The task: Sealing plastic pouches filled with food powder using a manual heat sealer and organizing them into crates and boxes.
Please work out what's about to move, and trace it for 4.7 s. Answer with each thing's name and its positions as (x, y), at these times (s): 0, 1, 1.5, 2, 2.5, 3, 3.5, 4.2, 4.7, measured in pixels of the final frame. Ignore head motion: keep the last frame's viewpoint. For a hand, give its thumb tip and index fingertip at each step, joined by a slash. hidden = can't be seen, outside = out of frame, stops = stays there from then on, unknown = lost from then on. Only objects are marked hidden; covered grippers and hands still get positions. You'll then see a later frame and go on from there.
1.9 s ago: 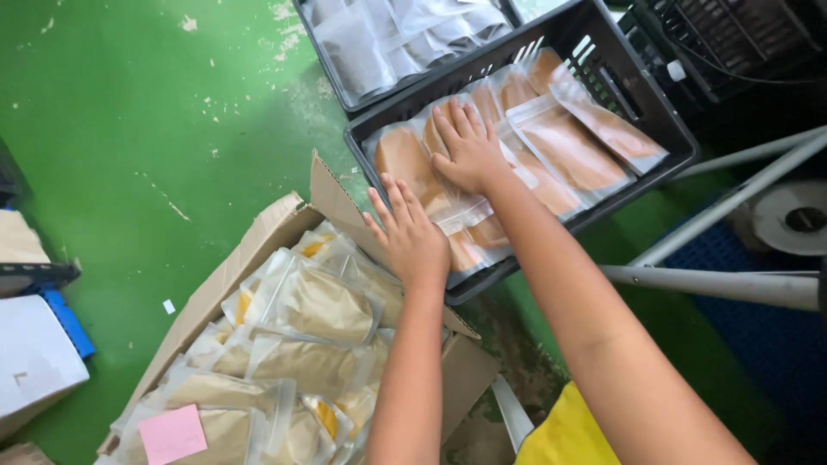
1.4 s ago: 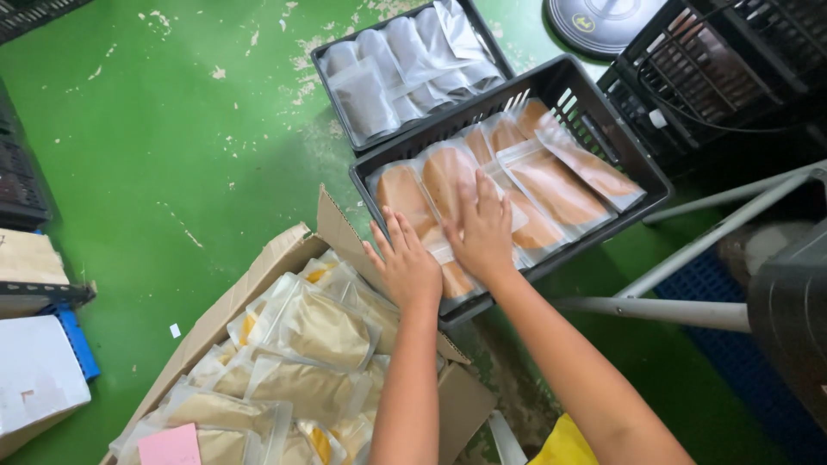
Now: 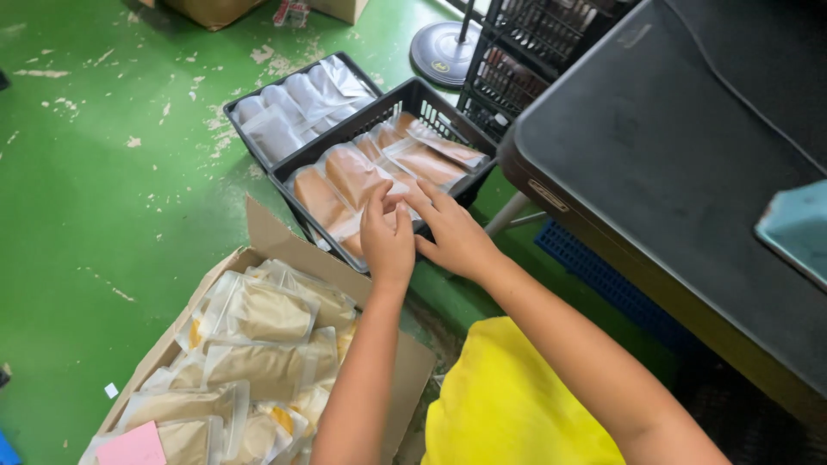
left hand: (401, 209)/(390, 181) outside outside outside outside outside outside outside outside
right hand: (412, 241)/(402, 194) outside outside unknown

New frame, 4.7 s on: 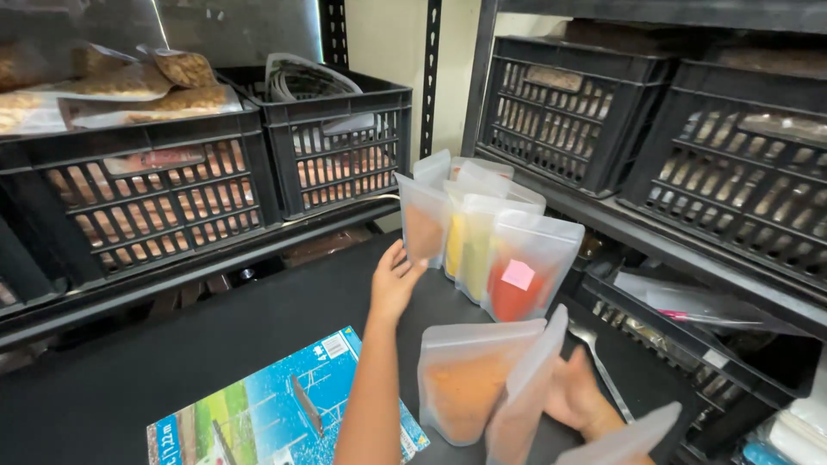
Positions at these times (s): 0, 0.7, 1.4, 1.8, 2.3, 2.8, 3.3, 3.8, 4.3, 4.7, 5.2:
clear pouch of orange powder: (469, 381) (469, 381) (469, 381) (469, 381) (469, 381) (469, 381) (469, 381) (469, 381) (469, 381) (469, 381) (453, 364)
clear pouch of orange powder: (527, 394) (504, 390) stops
clear pouch of light brown powder: (424, 222) (424, 222) (443, 281) (377, 300) (350, 324) (356, 341) (375, 311) (456, 255) (447, 257) stops
left hand: (424, 263)/(400, 242) (399, 247)/(378, 234) (424, 292)/(398, 257) (363, 301)/(362, 298) (317, 337)/(328, 337) (314, 354)/(318, 346) (340, 315)/(325, 307) (383, 322)/(369, 295) (376, 326)/(363, 300) (375, 323)/(366, 298) (365, 342)/(386, 315)
right hand: (583, 351)/(520, 343) (420, 249)/(432, 214) (491, 290)/(477, 276) (553, 279)/(526, 278) (591, 260)/(568, 242) (422, 337)/(403, 271) (386, 258)/(394, 260) (482, 222)/(475, 234) (463, 255)/(457, 234) (487, 281)/(489, 259) (459, 335)/(459, 305)

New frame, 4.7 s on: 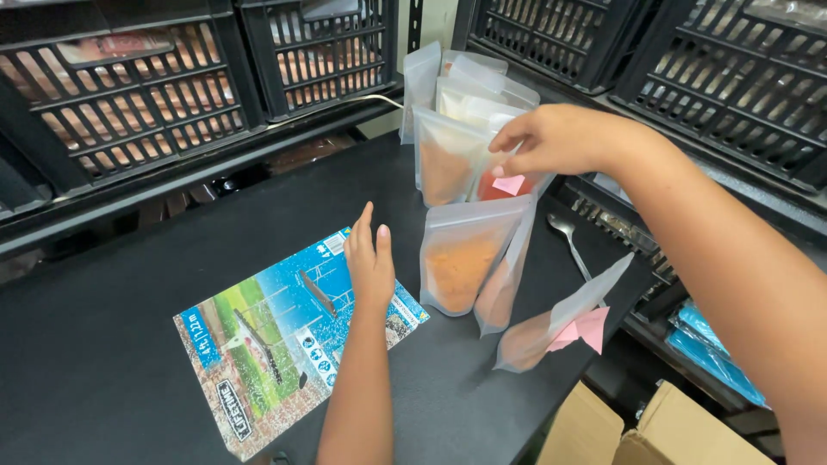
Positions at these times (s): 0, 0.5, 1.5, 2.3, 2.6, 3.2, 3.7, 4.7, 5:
clear pouch of orange powder: (464, 256) (460, 256) (428, 318) (427, 336) (437, 343) (434, 336) (433, 331) (421, 382) outside
left hand: (383, 224)/(370, 201) (376, 241)/(392, 217) (404, 344)/(399, 347) (424, 421)/(403, 394) (431, 433)/(407, 401) (434, 424)/(408, 390) (438, 439)/(405, 401) outside/(377, 458) outside
right hand: (500, 176)/(498, 156) (476, 226)/(470, 201) (429, 296)/(430, 297) (474, 360)/(467, 328) (457, 367)/(460, 360) (451, 373)/(455, 354) (447, 365)/(453, 353) outside/(407, 420) outside

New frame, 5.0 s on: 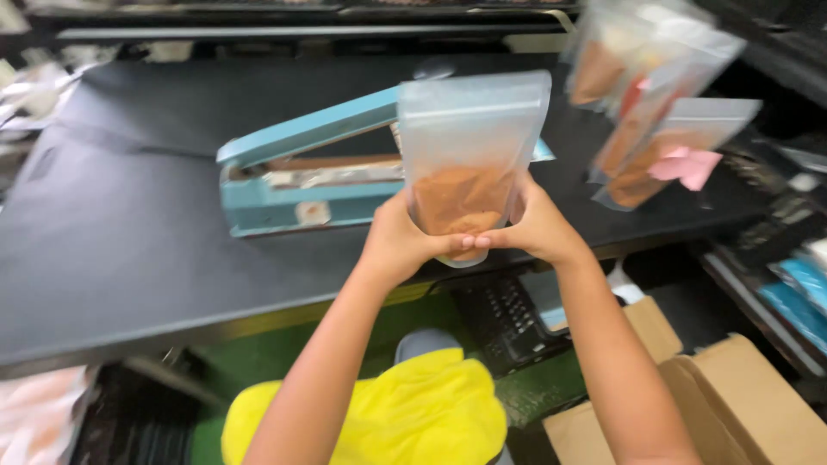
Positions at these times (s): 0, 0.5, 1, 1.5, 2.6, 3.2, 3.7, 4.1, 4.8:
clear pouch of orange powder: (469, 168) (240, 232) (6, 394) outside outside outside outside outside outside
left hand: (476, 244)/(443, 195) (220, 282)/(201, 252) outside outside outside outside outside outside outside
right hand: (468, 247)/(483, 156) (266, 343)/(258, 287) outside/(59, 438) outside outside outside outside outside outside

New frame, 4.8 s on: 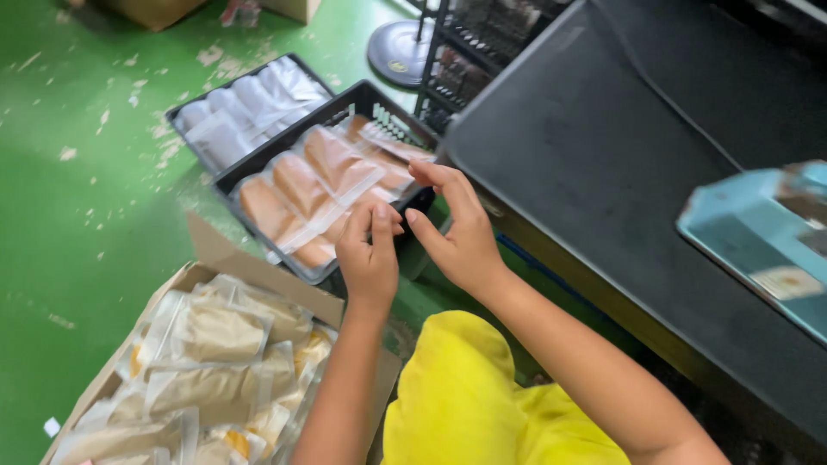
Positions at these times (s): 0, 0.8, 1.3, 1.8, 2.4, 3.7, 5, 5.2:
clear pouch of orange powder: hidden outside outside outside outside outside (405, 243) (397, 245)
left hand: (378, 203)/(397, 218) outside outside outside outside outside (381, 234)/(374, 244) (377, 224)/(375, 241)
right hand: (407, 209)/(414, 163) outside outside outside outside (772, 372)/(804, 338) (415, 288)/(428, 272) (409, 292)/(421, 274)

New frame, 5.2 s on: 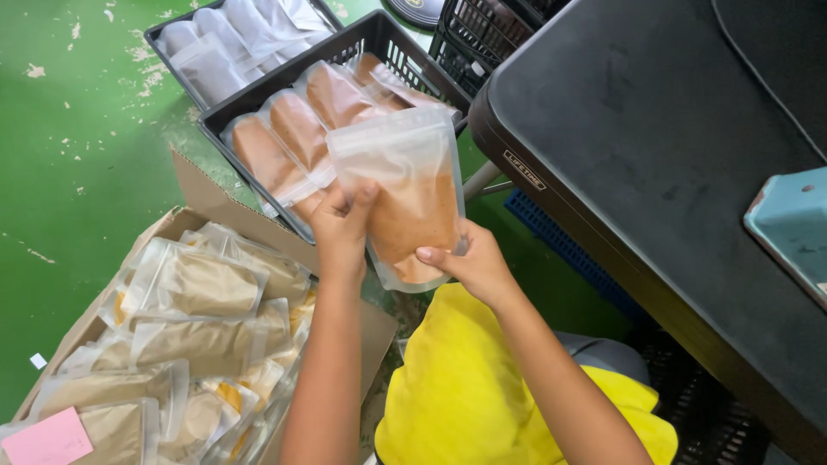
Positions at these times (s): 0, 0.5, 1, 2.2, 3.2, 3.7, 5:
clear pouch of orange powder: (404, 199) (393, 215) (388, 208) (380, 234) (360, 143) (313, 89) (374, 77)
left hand: (383, 172)/(379, 192) (388, 197)/(376, 206) (401, 206)/(379, 175) (389, 240)/(377, 238) (332, 181)/(343, 184) (376, 227)/(349, 175) (371, 224)/(345, 175)
right hand: (413, 252)/(427, 233) (403, 253)/(415, 244) (397, 265)/(411, 245) (399, 226)/(404, 226) (401, 181)/(419, 165) (351, 102)/(329, 62) (361, 59)/(379, 37)

